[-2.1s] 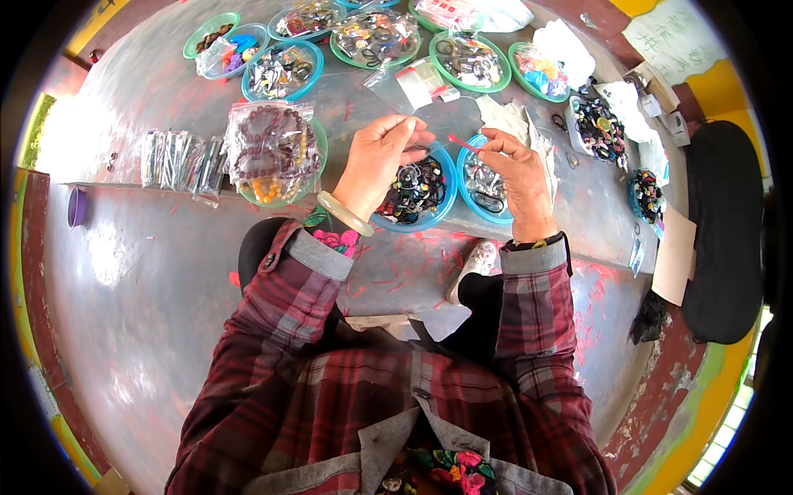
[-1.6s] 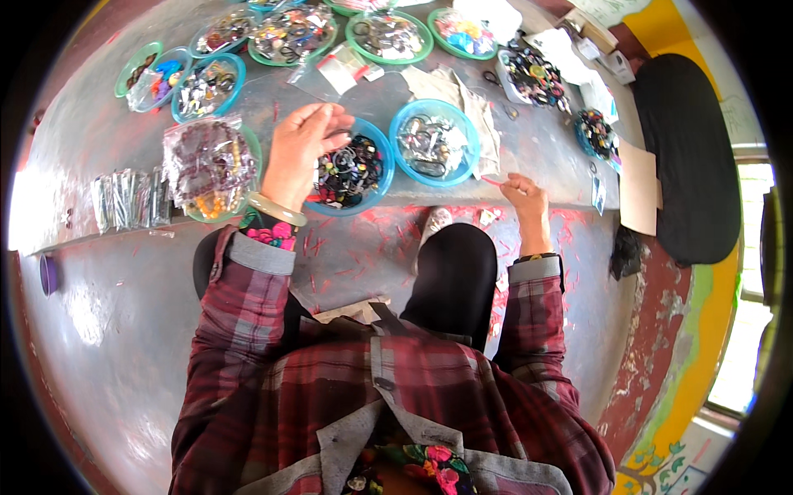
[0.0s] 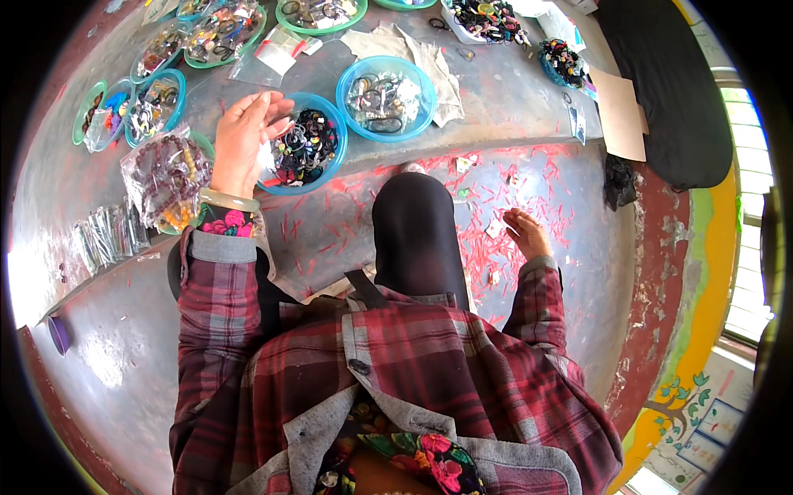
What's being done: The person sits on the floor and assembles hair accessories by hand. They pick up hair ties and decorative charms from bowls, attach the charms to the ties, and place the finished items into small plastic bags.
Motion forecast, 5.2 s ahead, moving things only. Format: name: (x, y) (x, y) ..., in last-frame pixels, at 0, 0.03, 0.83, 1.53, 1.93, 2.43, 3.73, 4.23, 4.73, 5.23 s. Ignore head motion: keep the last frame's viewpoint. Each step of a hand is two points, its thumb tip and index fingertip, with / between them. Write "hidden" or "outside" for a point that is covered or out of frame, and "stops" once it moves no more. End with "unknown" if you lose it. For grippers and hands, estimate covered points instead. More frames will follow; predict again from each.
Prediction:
small clear plastic bag with black hair tie and red polka-dot charm: (271, 147) (270, 148) (272, 151) (273, 152) (275, 148) (292, 135) (291, 113) stops
right hand: (521, 216)/(515, 208) (522, 214)/(515, 206) (520, 217)/(515, 217) (522, 198)/(514, 196) (515, 205)/(509, 206) (390, 107)/(385, 94) (303, 88)/(300, 84) (305, 86)/(297, 76) stops

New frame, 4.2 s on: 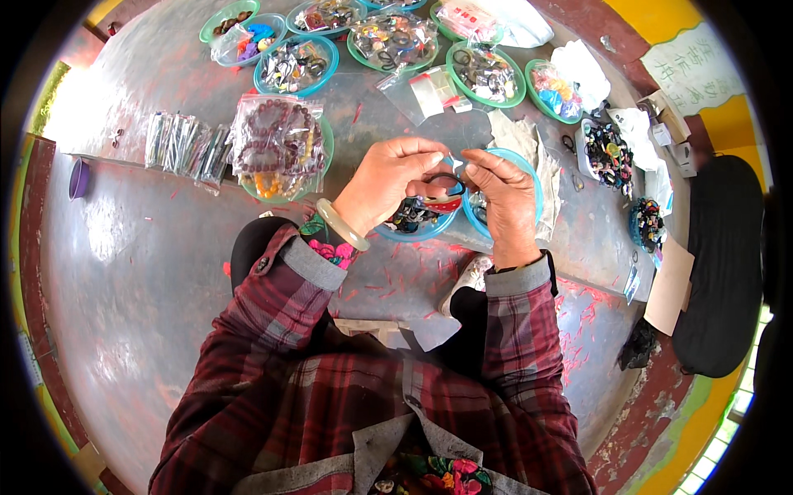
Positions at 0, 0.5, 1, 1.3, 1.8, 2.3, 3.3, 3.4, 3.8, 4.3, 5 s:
small clear plastic bag with black hair tie and red polka-dot charm: (444, 187) (444, 182) (443, 182) (442, 175) (445, 178) (447, 175) (460, 145) (455, 148) (441, 179) (445, 163) (456, 188)
left hand: (434, 154)/(446, 152) (425, 148)/(442, 146) (435, 155)/(443, 155) (434, 152)/(442, 152) (440, 156)/(449, 158) (439, 150)/(450, 150) (440, 154)/(448, 153) (431, 146)/(438, 143) (439, 166)/(440, 165) (426, 143)/(436, 144) (443, 170)/(447, 175)
right hand: (471, 168)/(468, 154) (475, 167)/(467, 159) (473, 167)/(465, 153) (473, 159)/(468, 141) (465, 159)/(464, 154) (472, 160)/(471, 158) (505, 148)/(495, 148) (498, 149)/(484, 148) (467, 166)/(459, 155) (469, 155)/(465, 149) (479, 148)/(472, 150)

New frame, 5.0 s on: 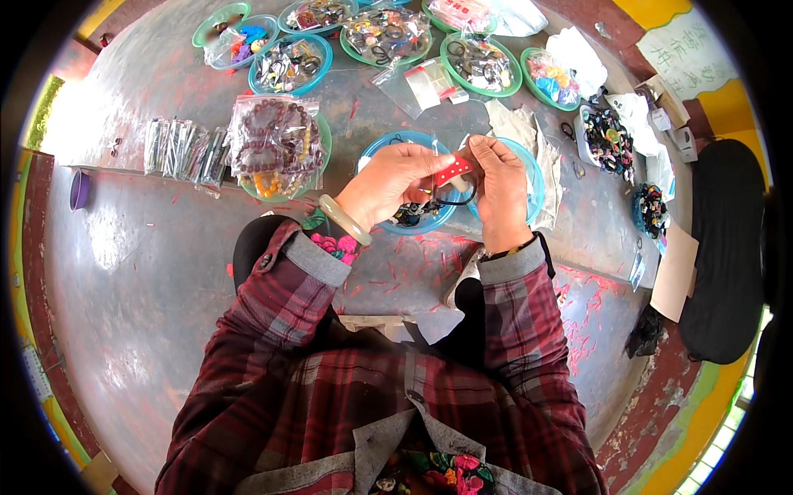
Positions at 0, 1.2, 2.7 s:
small clear plastic bag with black hair tie and red polka-dot charm: (455, 178) (448, 157) (448, 145)
left hand: (441, 160)/(446, 165) (431, 152)/(438, 152) (423, 139)/(432, 142)

